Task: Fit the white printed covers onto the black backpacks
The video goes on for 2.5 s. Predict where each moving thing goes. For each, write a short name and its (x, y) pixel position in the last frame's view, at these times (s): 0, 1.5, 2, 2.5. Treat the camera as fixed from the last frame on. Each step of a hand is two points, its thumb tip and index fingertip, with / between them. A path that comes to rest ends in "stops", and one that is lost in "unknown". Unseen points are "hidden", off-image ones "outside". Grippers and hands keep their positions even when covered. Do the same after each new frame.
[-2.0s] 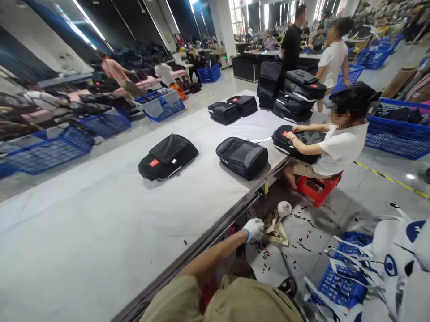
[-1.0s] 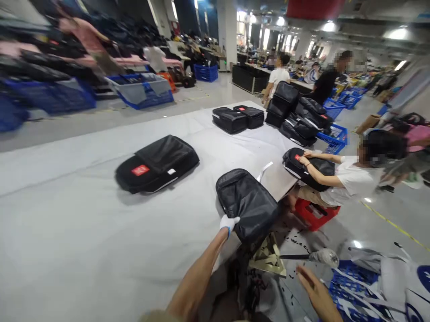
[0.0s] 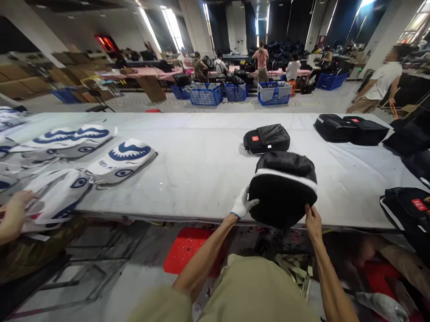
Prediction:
black backpack with white trim: (283, 191) (273, 201) (275, 199) (324, 272)
right hand: (304, 204)/(302, 203) (274, 194)/(276, 176) (281, 197)/(279, 188) (362, 313)/(361, 303)

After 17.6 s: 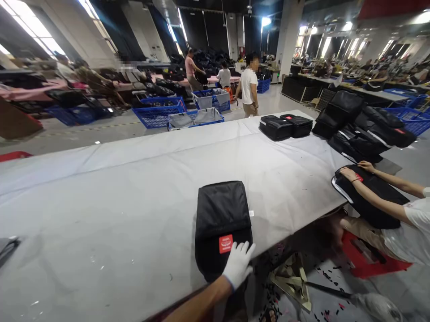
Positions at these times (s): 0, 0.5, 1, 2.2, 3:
black backpack with red label: (223, 228) (235, 253) (270, 261) (242, 228) (248, 221)
left hand: (249, 268)/(253, 245) (239, 309)/(254, 285) (261, 248)/(262, 226) (232, 212)/(232, 201) (233, 217)/(235, 202)

